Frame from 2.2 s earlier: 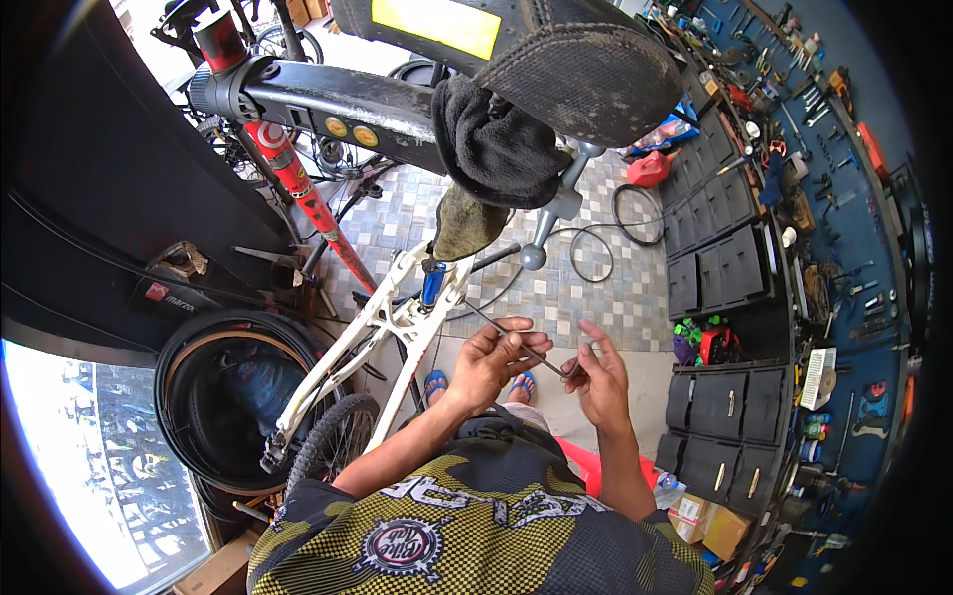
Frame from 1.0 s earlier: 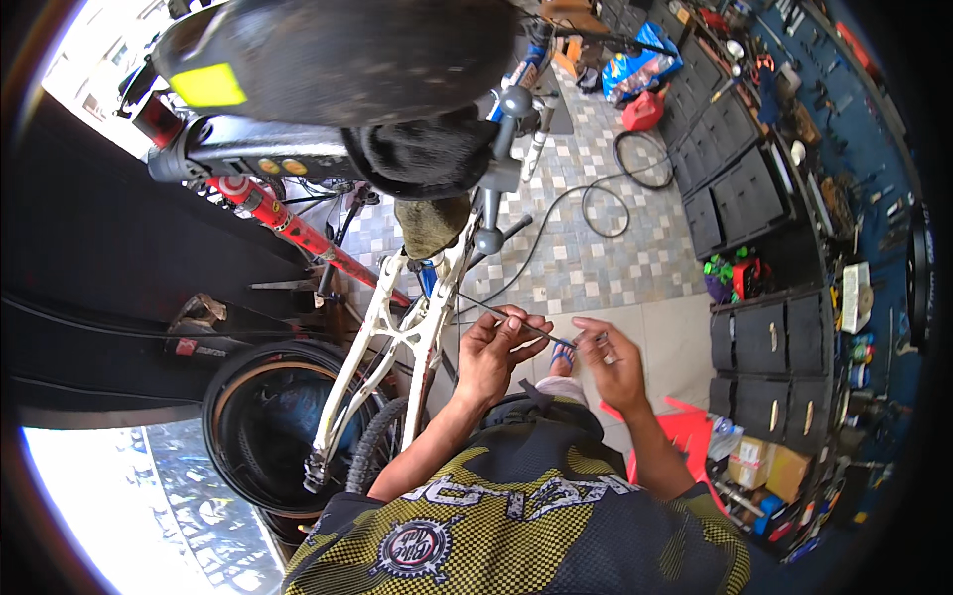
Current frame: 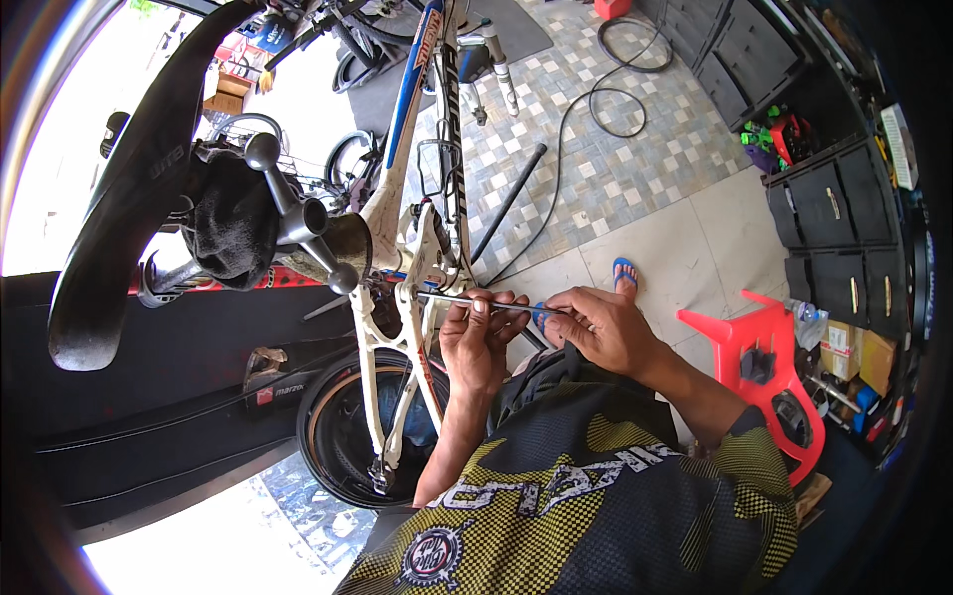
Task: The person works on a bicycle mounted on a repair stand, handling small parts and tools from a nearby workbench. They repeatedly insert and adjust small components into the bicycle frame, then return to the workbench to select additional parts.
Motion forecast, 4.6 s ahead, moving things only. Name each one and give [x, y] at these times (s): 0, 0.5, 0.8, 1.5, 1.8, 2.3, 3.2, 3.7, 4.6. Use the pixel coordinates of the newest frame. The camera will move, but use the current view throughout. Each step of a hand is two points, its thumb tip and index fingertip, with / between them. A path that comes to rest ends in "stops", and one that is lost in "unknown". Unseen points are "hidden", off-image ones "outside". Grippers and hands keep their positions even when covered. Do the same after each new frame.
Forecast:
long L-shaped hex key: [506, 305] [504, 307] [508, 305] [295, 344] [296, 299] [305, 275] [325, 253] [345, 256] [354, 264]
left hand: [475, 301]/[486, 296] [480, 303]/[489, 294] [461, 297]/[487, 294] [317, 364]/[330, 356] [284, 297]/[301, 284] [323, 267]/[329, 260] [320, 259]/[351, 257] [330, 251]/[353, 273] [343, 249]/[345, 279]
right hand: [553, 318]/[554, 304] [554, 315]/[551, 324] [563, 314]/[568, 322] [270, 409]/[275, 381] [263, 301]/[270, 291] [271, 289]/[278, 273] [431, 296]/[432, 269] [432, 282]/[431, 250] [424, 288]/[425, 260]

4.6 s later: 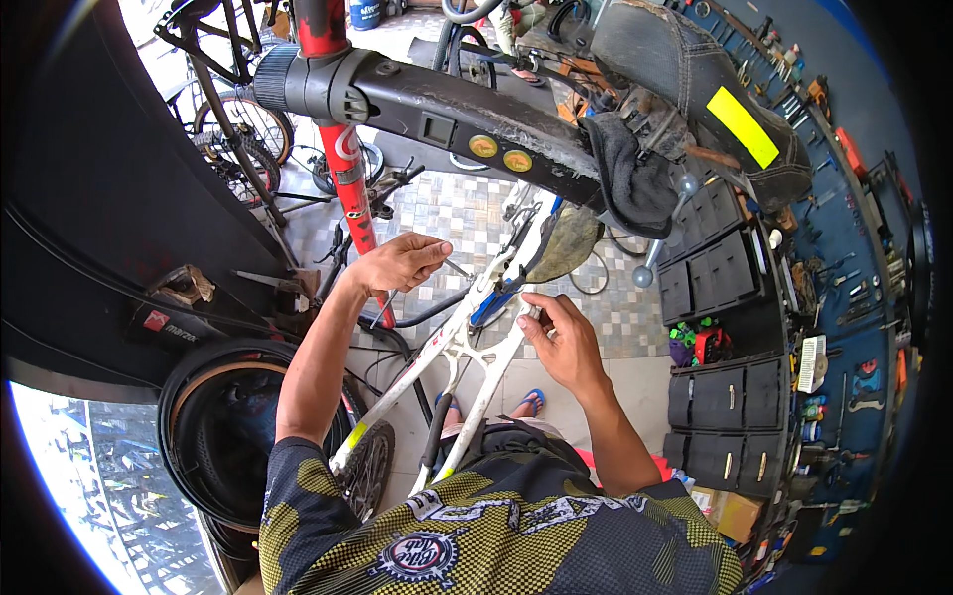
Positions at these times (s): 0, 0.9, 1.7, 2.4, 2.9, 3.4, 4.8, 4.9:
long L-shaped hex key: [448, 262] [451, 267] [442, 235] [428, 219] [396, 293] [449, 214] [386, 286] [387, 299]
left hand: [450, 242]/[425, 269] [456, 247]/[437, 271] [469, 215]/[466, 223] [443, 225]/[455, 207] [346, 313]/[398, 308] [455, 208]/[463, 219] [393, 274]/[410, 271] [381, 288]/[398, 292]

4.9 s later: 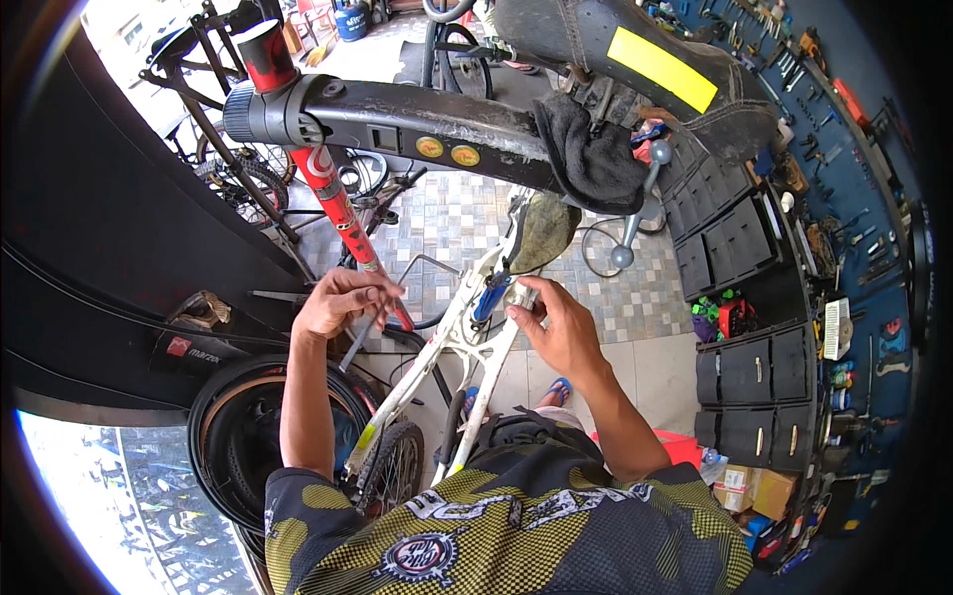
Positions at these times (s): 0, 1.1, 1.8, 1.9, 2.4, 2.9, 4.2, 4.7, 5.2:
long L-shaped hex key: [384, 302] [432, 216] [380, 291] [384, 296] [432, 230] [387, 283] [399, 289] [415, 256] [418, 257]
left hand: [376, 292]/[395, 294] [442, 199]/[453, 188] [357, 301]/[371, 299] [354, 309]/[373, 316] [432, 214]/[442, 224] [354, 288]/[384, 291] [381, 301]/[392, 316] [409, 250]/[424, 267] [411, 250]/[426, 261]
right hand: [511, 314]/[522, 287] [550, 267]/[592, 216] [555, 259]/[559, 258] [556, 266]/[560, 264] [560, 325]/[559, 320] [550, 323]/[551, 317] [543, 322]/[541, 310] [472, 326]/[468, 282] [509, 317]/[479, 288]

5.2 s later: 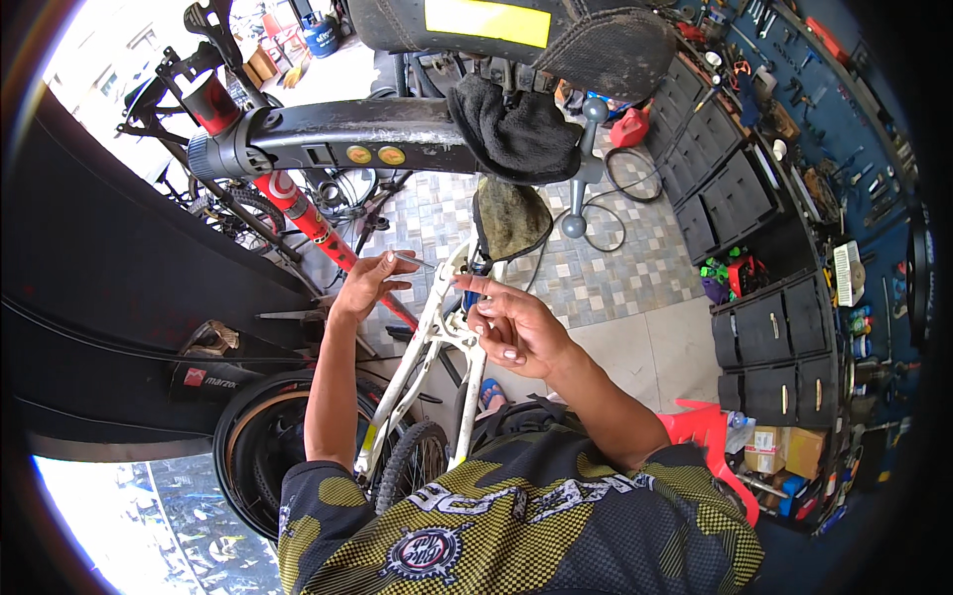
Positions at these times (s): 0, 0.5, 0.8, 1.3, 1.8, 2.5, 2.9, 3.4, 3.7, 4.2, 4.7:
long L-shaped hex key: [402, 259] [403, 257] [406, 255] [409, 232] [413, 221] [405, 193] [410, 184] [411, 189] [412, 186] [406, 187] [404, 190]
left hand: [393, 253]/[412, 261] [392, 252]/[412, 259] [393, 250]/[412, 260] [409, 221]/[417, 225] [440, 195]/[425, 212] [421, 179]/[412, 186] [428, 179]/[417, 184] [429, 180]/[418, 189] [429, 180]/[418, 189] [425, 182]/[416, 187] [415, 179]/[413, 182]
right hand: [487, 306]/[457, 281] [486, 298]/[504, 194] [483, 251]/[529, 143] [501, 335]/[516, 317] [507, 325]/[514, 292] [501, 331]/[506, 278] [489, 325]/[503, 278] [488, 329]/[505, 281] [489, 327]/[506, 279] [522, 308]/[542, 203] [494, 319]/[504, 248]

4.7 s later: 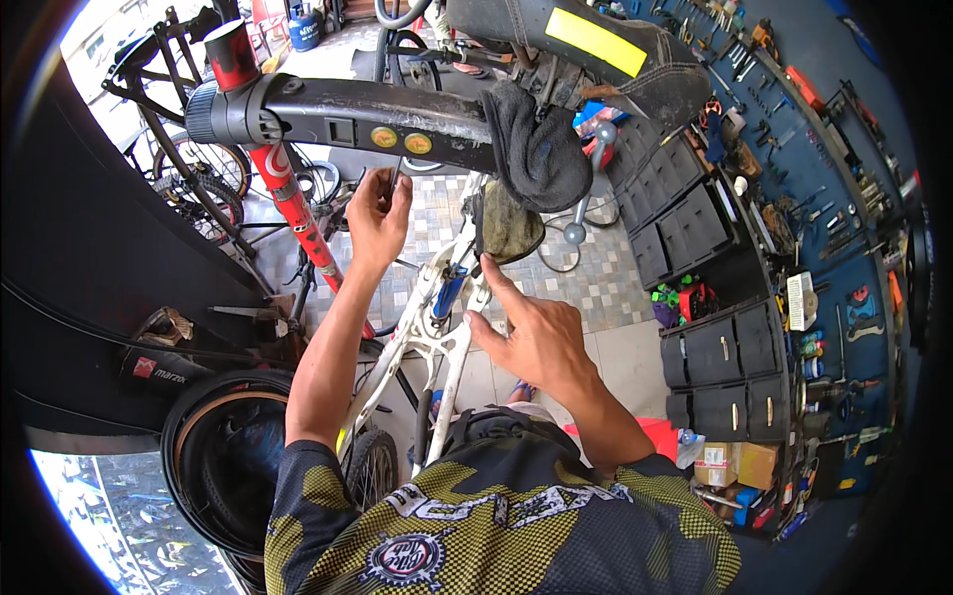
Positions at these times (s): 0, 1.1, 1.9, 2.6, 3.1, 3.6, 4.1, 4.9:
long L-shaped hex key: [392, 187] [360, 238] [351, 250] [357, 240] [348, 247] [590, 363] [583, 372] [613, 346]
white and blue bicycle frame: [447, 295] [447, 295] [447, 295] [447, 295] [447, 295] [447, 295] [447, 295] [396, 280]
left hand: [405, 178]/[401, 181] [334, 234]/[350, 245] [288, 243]/[335, 267] [303, 217]/[341, 243] [334, 249]/[343, 270] [595, 355]/[575, 376] [599, 368]/[600, 383] [384, 461]/[379, 482]
right hand: [475, 322]/[491, 253] [498, 327]/[505, 296] [517, 333]/[523, 311] [520, 351]/[524, 326] [528, 357]/[531, 335] [559, 380]/[544, 358] [594, 429]/[585, 421] [618, 368]/[614, 367]

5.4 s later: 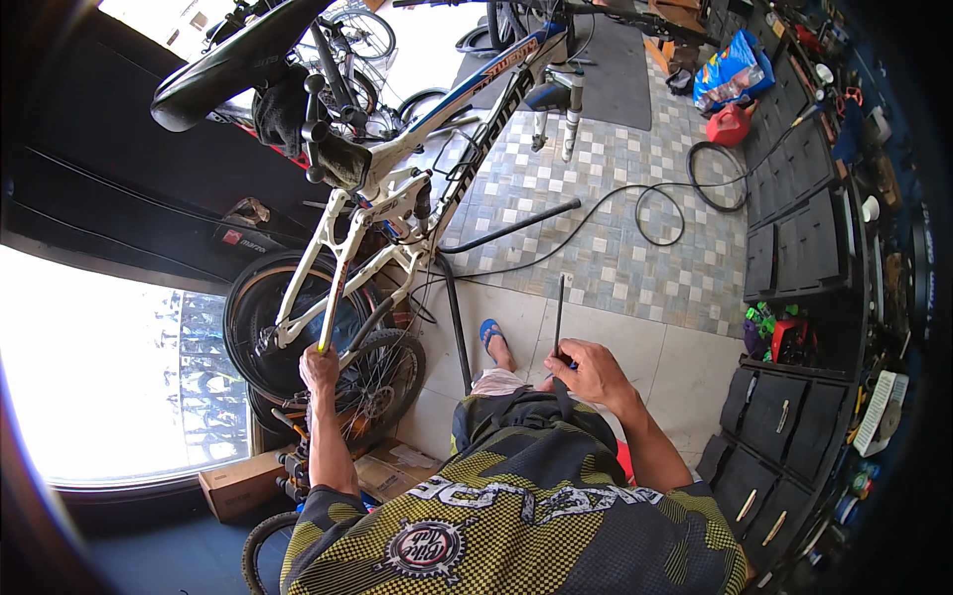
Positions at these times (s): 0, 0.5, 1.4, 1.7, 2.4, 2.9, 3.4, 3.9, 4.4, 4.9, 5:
long L-shaped hex key: [558, 330] [563, 331] [544, 324] [542, 319] [579, 257] [230, 53] [202, 81] [200, 73] [202, 81] [187, 97] [185, 98]
white and blue bicycle frame: [390, 201] [395, 196] [395, 199] [395, 199] [404, 206] [336, 219] [317, 216] stops
left hand: [332, 343]/[326, 350] [331, 344]/[327, 349] [333, 346]/[330, 349] [332, 347]/[330, 351] [349, 341]/[341, 357] [362, 353]/[357, 361] [362, 359]/[363, 364] stops
right hand: [549, 364]/[558, 361] [554, 359]/[562, 361] [540, 354]/[548, 354] [538, 350]/[548, 349] [500, 253]/[503, 247] [180, 28]/outside [174, 6]/outside outside [170, 5]/outside [159, 32]/[195, 6] [158, 33]/[194, 7]

